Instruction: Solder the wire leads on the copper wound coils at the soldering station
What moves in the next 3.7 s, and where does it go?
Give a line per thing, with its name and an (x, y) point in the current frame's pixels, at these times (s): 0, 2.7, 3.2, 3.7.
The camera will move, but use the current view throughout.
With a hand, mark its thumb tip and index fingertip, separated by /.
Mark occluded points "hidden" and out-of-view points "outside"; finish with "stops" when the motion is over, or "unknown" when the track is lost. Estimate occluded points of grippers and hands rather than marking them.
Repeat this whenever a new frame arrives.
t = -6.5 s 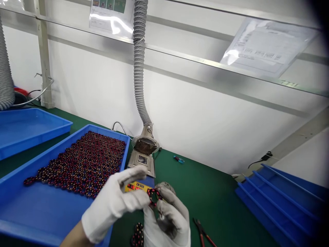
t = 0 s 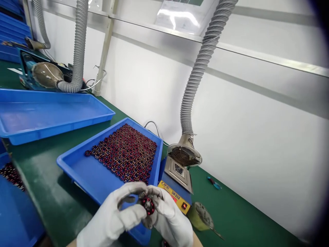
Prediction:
copper wound coil: hidden (209, 235) (235, 230) (235, 235)
right hand: (156, 202)/(144, 195) (191, 227)/(195, 229) (242, 231)/(224, 208) (248, 239)/(239, 234)

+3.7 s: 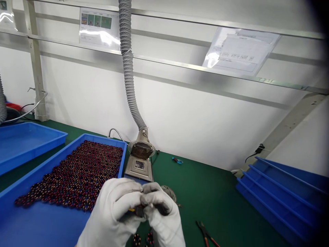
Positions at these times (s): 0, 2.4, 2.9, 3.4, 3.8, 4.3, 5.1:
copper wound coil: (140, 209) outside outside (136, 230) (134, 207) (136, 205) (135, 209)
red-handled cutting pliers: (205, 234) hidden hidden hidden hidden hidden (180, 243)
left hand: (139, 207)/(145, 198) outside outside (129, 224)/(139, 226) (124, 205)/(131, 199) (126, 204)/(140, 200) (129, 196)/(131, 202)

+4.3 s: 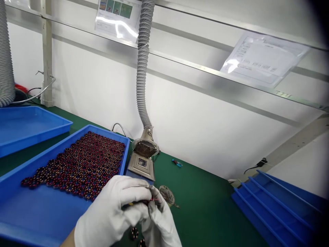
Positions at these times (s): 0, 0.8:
left hand: (139, 200)/(155, 199) (142, 193)/(145, 199)
right hand: (147, 197)/(147, 189) (148, 197)/(141, 191)

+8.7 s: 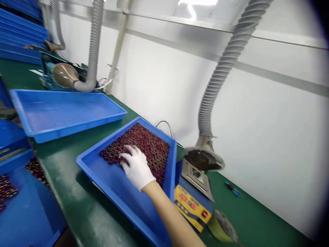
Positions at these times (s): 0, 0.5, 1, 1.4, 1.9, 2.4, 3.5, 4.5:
right hand: (123, 162)/(119, 156) outside/(185, 243) outside outside/(286, 244) outside outside/(289, 239) outside/(244, 225) outside/(266, 237)

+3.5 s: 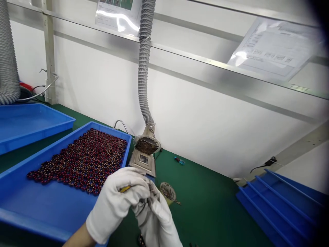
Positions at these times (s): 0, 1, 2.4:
left hand: (144, 187)/(148, 192) (143, 192)/(142, 190) (139, 187)/(139, 183)
right hand: (153, 199)/(147, 185) (155, 206)/(149, 187) (144, 201)/(151, 210)

